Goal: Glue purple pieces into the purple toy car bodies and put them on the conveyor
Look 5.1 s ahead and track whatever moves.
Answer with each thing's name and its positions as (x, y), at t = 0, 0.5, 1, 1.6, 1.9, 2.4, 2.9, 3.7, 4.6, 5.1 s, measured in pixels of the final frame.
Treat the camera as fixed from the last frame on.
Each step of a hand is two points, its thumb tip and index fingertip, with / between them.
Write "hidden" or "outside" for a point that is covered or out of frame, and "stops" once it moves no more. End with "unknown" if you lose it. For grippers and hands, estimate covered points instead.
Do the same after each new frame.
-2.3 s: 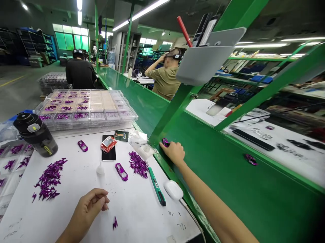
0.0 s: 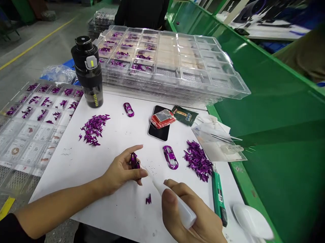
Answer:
purple toy car body: (135, 164) (135, 163) (133, 168) (140, 176) (138, 175) (139, 173) (138, 170) (134, 166) (137, 175) (131, 164)
white glue bottle: (178, 205) (178, 205) (157, 149) (149, 150) (149, 150) (149, 150) (149, 150) (149, 150) (149, 150) (174, 157)
small purple plastic piece: hidden hidden hidden hidden (193, 154) (167, 166) (144, 166) hidden hidden hidden
left hand: (149, 174)/(142, 145) (148, 174)/(142, 146) (146, 169)/(142, 156) (153, 182)/(148, 163) (152, 181)/(147, 164) (146, 165)/(147, 160) (140, 158)/(147, 159) (141, 161)/(144, 159) (148, 184)/(150, 162) (143, 170)/(141, 153)
right hand: (164, 187)/(174, 213) (162, 184)/(171, 209) (153, 148)/(157, 145) (187, 154)/(185, 152) (197, 155)/(195, 151) (170, 172)/(169, 167) (147, 175)/(143, 165) (133, 166)/(134, 169) (164, 181)/(164, 168) (174, 148)/(168, 151)

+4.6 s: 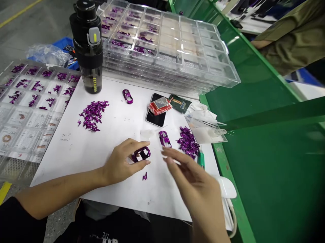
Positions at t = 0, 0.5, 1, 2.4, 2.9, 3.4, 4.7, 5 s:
purple toy car body: (141, 155) (134, 146) (134, 145) (134, 144) (133, 144) (135, 154) (137, 147) (136, 148)
white glue bottle: (147, 134) (173, 138) (181, 182) hidden (147, 128) stops
small purple plastic piece: hidden hidden hidden hidden hidden (95, 129) (148, 147) (145, 146)
left hand: (150, 162)/(151, 143) (144, 151)/(141, 137) (151, 158)/(141, 137) (147, 152)/(140, 136) (140, 145)/(137, 136) (145, 158)/(143, 153) (148, 151)/(144, 138) (148, 149)/(144, 138)
right hand: (164, 159)/(164, 148) (176, 129)/(168, 133) (162, 168)/(178, 189) unknown

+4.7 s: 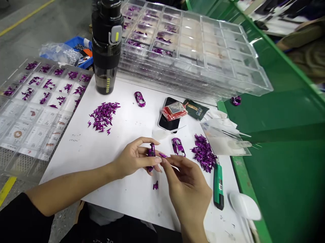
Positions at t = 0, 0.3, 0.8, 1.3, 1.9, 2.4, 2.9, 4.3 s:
purple toy car body: (151, 155) (151, 156) (153, 157) (154, 161) (152, 160) (150, 161) (151, 161) (156, 167)
thin metal needle tool: hidden hidden hidden hidden (255, 147) (217, 154) (179, 160) (300, 144)
small purple plastic piece: (163, 155) (160, 154) (157, 158) hidden hidden hidden hidden hidden
left hand: (165, 162)/(159, 146) (165, 159)/(158, 145) (162, 165)/(162, 149) (161, 170)/(161, 136) (159, 168)/(158, 155) (150, 168)/(155, 160) (150, 167)/(156, 160) (163, 175)/(162, 168)
right hand: (165, 160)/(171, 157) (165, 162)/(160, 154) (158, 162)/(158, 154) (158, 165)/(161, 149) (247, 149)/(257, 137) unknown

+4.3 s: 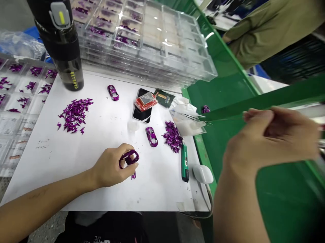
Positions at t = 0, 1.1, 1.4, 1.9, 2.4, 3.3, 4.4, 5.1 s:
purple toy car body: (129, 159) (153, 221) (154, 219) (158, 222) (161, 224) outside (139, 202) (146, 203)
left hand: (135, 165)/(135, 158) (168, 241)/(158, 233) (157, 236)/(148, 228) (151, 231)/(142, 222) (152, 234)/(140, 223) outside/(148, 235) (151, 222)/(153, 186) (167, 225)/(162, 181)
right hand: (269, 113)/(263, 103) (154, 205)/(160, 224) (147, 181)/(148, 194) (135, 173)/(143, 190) (137, 172)/(146, 191) (163, 177)/(161, 195) (154, 224)/(169, 214) (173, 235)/(182, 219)

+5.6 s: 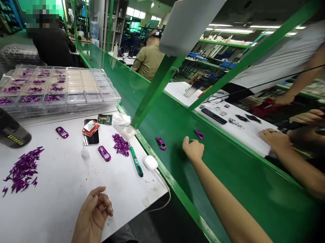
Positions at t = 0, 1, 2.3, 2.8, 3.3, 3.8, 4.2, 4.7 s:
purple toy car body: (161, 142) (90, 177) (99, 173) (100, 173) (94, 175) (97, 176) stops
white glue bottle: (85, 153) (87, 154) (100, 180) (100, 180) (80, 155) stops
left hand: (100, 193)/(104, 189) (78, 168)/(78, 162) (78, 172)/(78, 160) (79, 173)/(78, 160) (77, 172)/(76, 165) (80, 172)/(80, 166) stops
right hand: (177, 135)/(182, 134) (80, 151)/(80, 146) (87, 173)/(90, 187) (87, 176)/(94, 186) (80, 157)/(80, 150) (115, 136)/(115, 136) stops

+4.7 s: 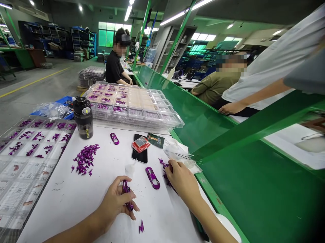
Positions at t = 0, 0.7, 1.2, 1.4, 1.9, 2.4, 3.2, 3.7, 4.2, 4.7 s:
purple toy car body: (127, 195) (123, 184) (125, 186) (125, 185) (126, 188) (128, 189) (127, 189) (122, 183) stops
white glue bottle: (130, 170) (130, 170) (130, 170) (130, 170) (130, 170) (130, 170) (130, 170) (130, 170) (168, 201) (156, 214)
small purple plastic piece: (166, 166) (133, 177) (134, 181) (130, 179) hidden hidden hidden hidden hidden hidden
left hand: (137, 191)/(131, 181) (128, 178)/(124, 170) (123, 173)/(125, 171) (122, 173)/(125, 173) (126, 176)/(128, 177) (129, 179)/(129, 180) (130, 181)/(131, 177) (126, 178)/(122, 169) (133, 188)/(128, 173) (135, 190)/(128, 173)
right hand: (170, 166)/(168, 165) (135, 179)/(132, 174) (138, 186)/(136, 182) (136, 186)/(133, 180) (133, 189)/(128, 180) (130, 193)/(126, 184) (127, 189)/(124, 186) (135, 172)/(138, 164) (157, 182)/(165, 195) (145, 202)/(151, 220)

